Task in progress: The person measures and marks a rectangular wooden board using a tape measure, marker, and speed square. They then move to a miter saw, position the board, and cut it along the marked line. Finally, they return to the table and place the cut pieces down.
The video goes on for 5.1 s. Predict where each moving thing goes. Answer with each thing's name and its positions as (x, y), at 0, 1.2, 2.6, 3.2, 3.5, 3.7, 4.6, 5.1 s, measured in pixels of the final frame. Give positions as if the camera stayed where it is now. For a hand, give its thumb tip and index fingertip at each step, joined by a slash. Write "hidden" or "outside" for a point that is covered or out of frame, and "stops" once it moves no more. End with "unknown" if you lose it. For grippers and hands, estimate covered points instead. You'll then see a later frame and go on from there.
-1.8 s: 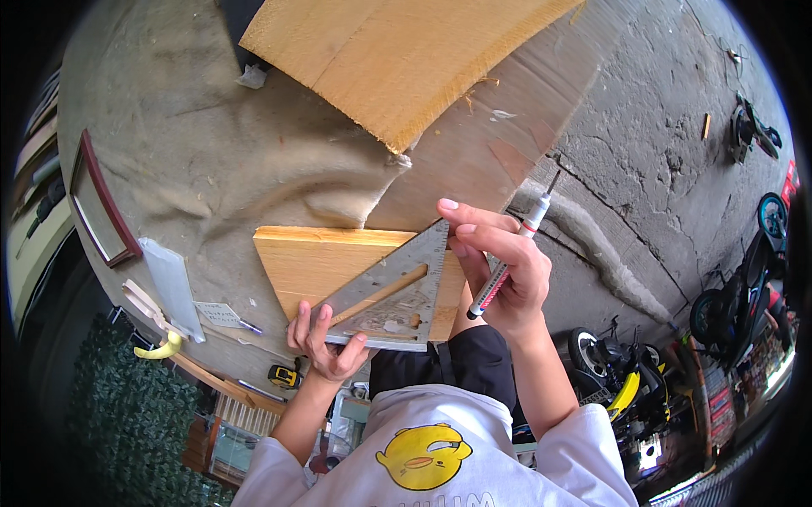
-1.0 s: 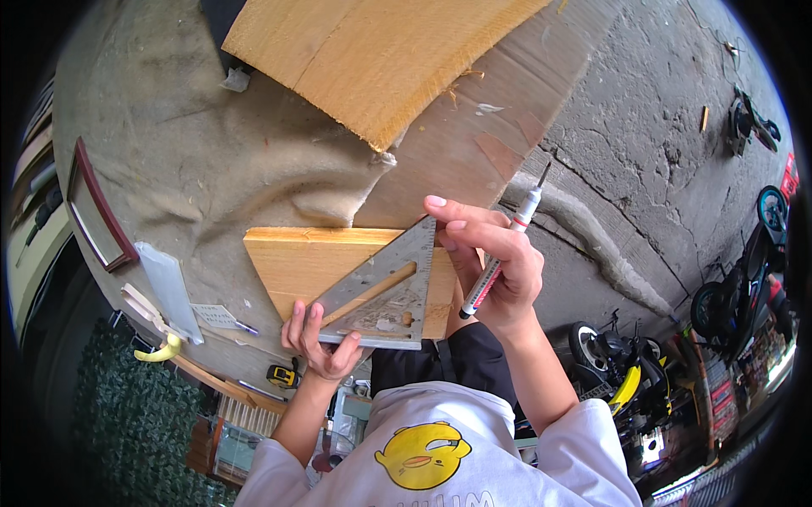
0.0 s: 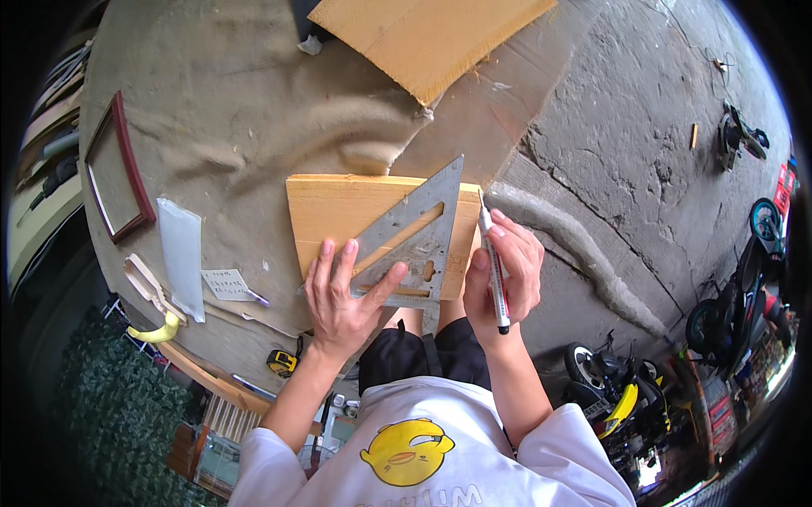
rectangular wooden board: (378, 231) (373, 220) (371, 215) (380, 174) (379, 191) (381, 190) (373, 192) (370, 195)
metal speed square: (409, 247) (406, 239) (389, 234) (375, 139) (380, 145) (385, 141) (391, 142) (390, 146)
red and white marker: (494, 269) (459, 318) (539, 260) (542, 218) (538, 233) (537, 230) (533, 235) (565, 290)
left hand: (374, 286)/(402, 267) (370, 280)/(401, 260) (356, 310)/(366, 337) (345, 235)/(374, 246) (359, 245)/(378, 259) (364, 243)/(378, 255) (355, 241)/(369, 249) (356, 244)/(367, 246)
right hand: (475, 247)/(493, 229) (451, 301)/(455, 286) (489, 262)/(492, 240) (484, 223)/(493, 182) (485, 238)/(492, 201) (484, 239)/(493, 199) (476, 248)/(490, 203) (521, 319)/(541, 235)

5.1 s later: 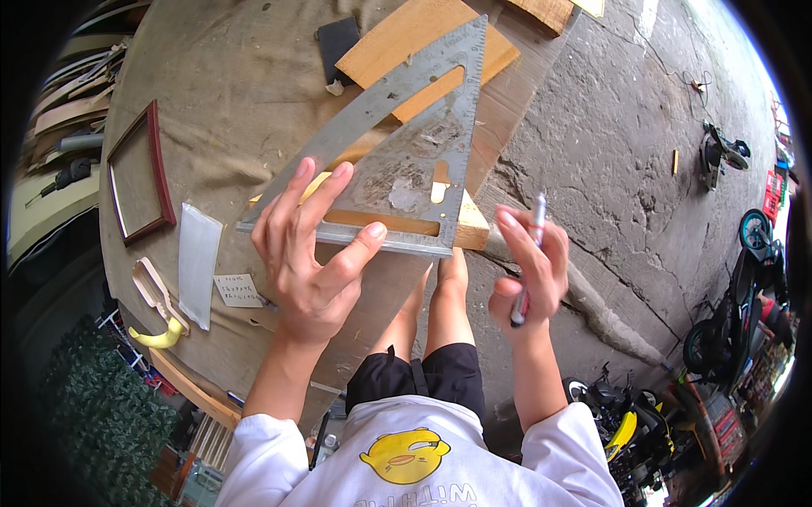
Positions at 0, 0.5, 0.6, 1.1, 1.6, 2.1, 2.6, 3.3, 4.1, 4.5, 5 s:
rectangular wooden board: (378, 209) (383, 197) (383, 199) (392, 205) (414, 211) (381, 217) (382, 233) (358, 249) stops
metal speed square: (398, 161) (403, 149) (404, 152) (410, 162) (421, 164) (398, 170) (244, 124) (245, 134) stops
red and white marker: (529, 260) (510, 241) (509, 241) (514, 250) (517, 255) (507, 257) (467, 308) (450, 325) (279, 488) (290, 466) (329, 429)
small marker cap: (268, 302) (268, 302) (268, 302) (268, 302) (268, 302) (268, 302) (268, 302) (268, 306) (248, 463) (251, 467) (248, 386)
left hand: (369, 235)/(380, 230) (368, 226)/(385, 219) (369, 232)/(378, 223) (387, 234)/(311, 170) (387, 217)/(329, 148) (377, 256)/(274, 166) (262, 167)/(212, 162) (286, 287)/(276, 295) (222, 425)/(299, 405) (234, 446)/(302, 412) (283, 401)/(328, 396)
right hand: (496, 282)/(507, 222) (459, 240)/(481, 210) (461, 240)/(480, 211) (472, 246)/(491, 224) (488, 249)/(500, 230) (459, 258)/(480, 236) (445, 307)/(446, 308) (444, 322)/(449, 294) (271, 494)/(288, 455) (284, 456)/(285, 450) (320, 431)/(321, 429)

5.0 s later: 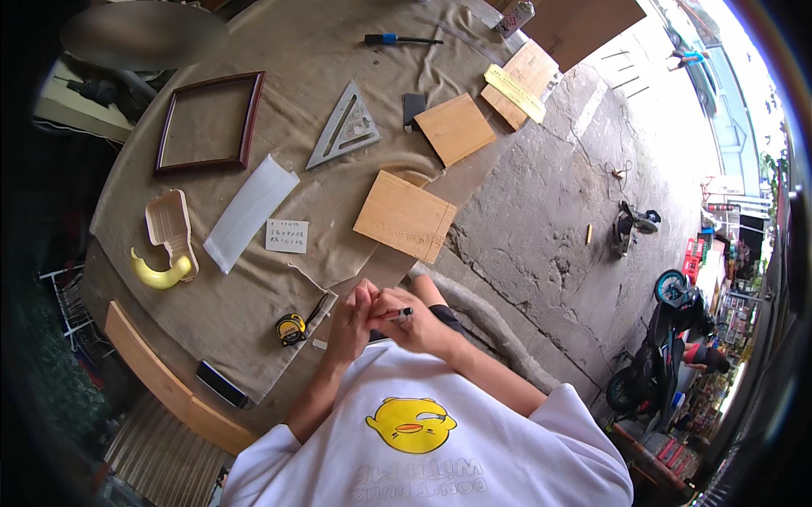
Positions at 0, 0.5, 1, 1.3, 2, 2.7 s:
rectangular wooden board: (405, 217) (400, 217) (473, 247) (468, 255) (445, 241) (583, 277)
red and white marker: (388, 314) (311, 240) (315, 249) (315, 249) hidden hidden
small marker cap: (322, 278) (310, 254) (381, 265) hidden hidden hidden
left hand: (359, 286)/(375, 305) (313, 251)/(304, 241) (458, 229)/(445, 221) (486, 254)/(476, 242) (466, 240)/(468, 234) (598, 254)/(591, 264)
right hand: (372, 326)/(377, 320) (425, 253)/(421, 260) (509, 292)/(503, 292) (511, 329)/(506, 334) (455, 293)/(451, 300) (625, 302)/(610, 293)

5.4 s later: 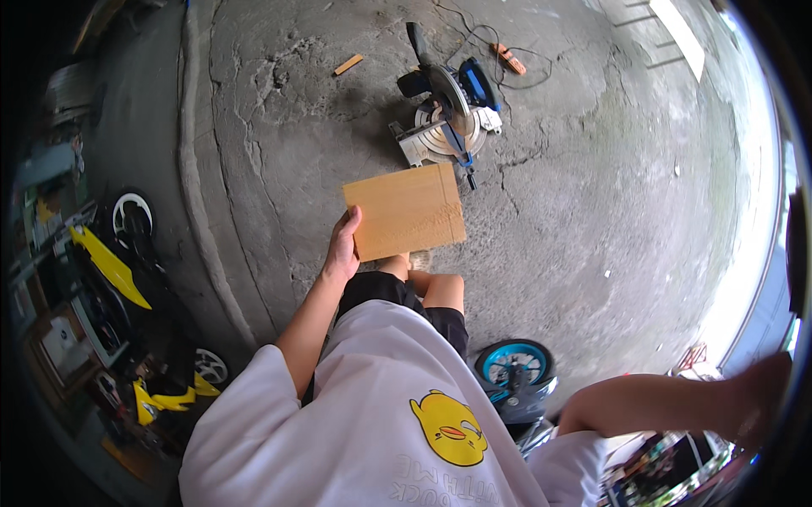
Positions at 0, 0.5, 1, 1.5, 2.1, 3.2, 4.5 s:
rectangular wooden board: (405, 210) (451, 207) (461, 203) (445, 160) (442, 143) stops
blue and silver miter saw: (450, 104) (450, 104) (450, 104) (450, 104) (450, 104) (454, 133) (448, 136)
left hand: (357, 205)/(370, 201) (397, 219)/(413, 211) (425, 223)/(429, 214) (430, 178)/(423, 171) (447, 167)/(426, 148) (453, 159)/(451, 165) (454, 157)/(453, 158)
right hand: (776, 325)/(785, 271) (503, 212)/(497, 201) (504, 202)/(500, 192) (474, 161)/(472, 154) (505, 129)/(503, 126) (505, 114)/(513, 106) (500, 127)/(507, 115)

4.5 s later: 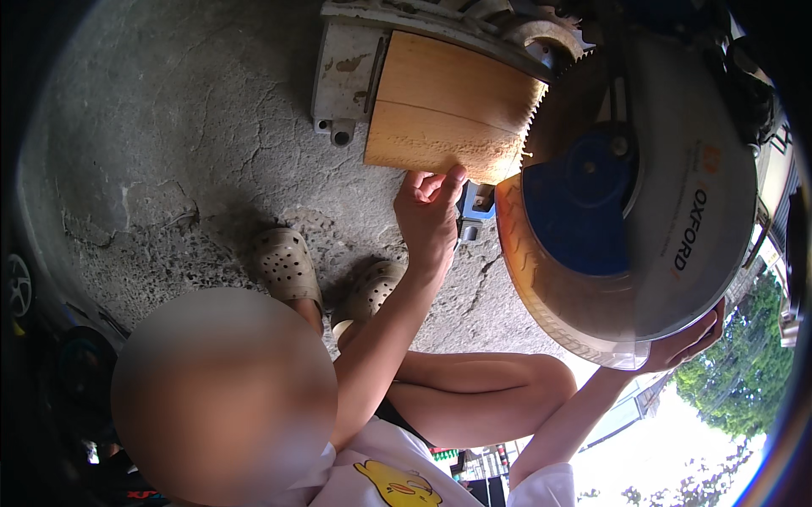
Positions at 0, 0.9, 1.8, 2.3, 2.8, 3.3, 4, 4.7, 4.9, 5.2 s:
blue and silver miter saw: (622, 196) (621, 196) (651, 218) (679, 227) (720, 220) (679, 220) (664, 213) (652, 200) stops
left hand: (460, 167)/(451, 161) (460, 167)/(449, 163) (457, 164)/(494, 113) (446, 135)/(483, 97) (450, 140)/(480, 99) (447, 139)/(482, 98) (454, 141)/(486, 103) unknown
right hand: (690, 302)/(719, 291) (701, 301)/(716, 286) (703, 304)/(707, 278) (736, 323)/(724, 254) (777, 299)/(765, 240) (728, 323)/(720, 261) (713, 337)/(704, 270) (706, 329)/(697, 266) stops

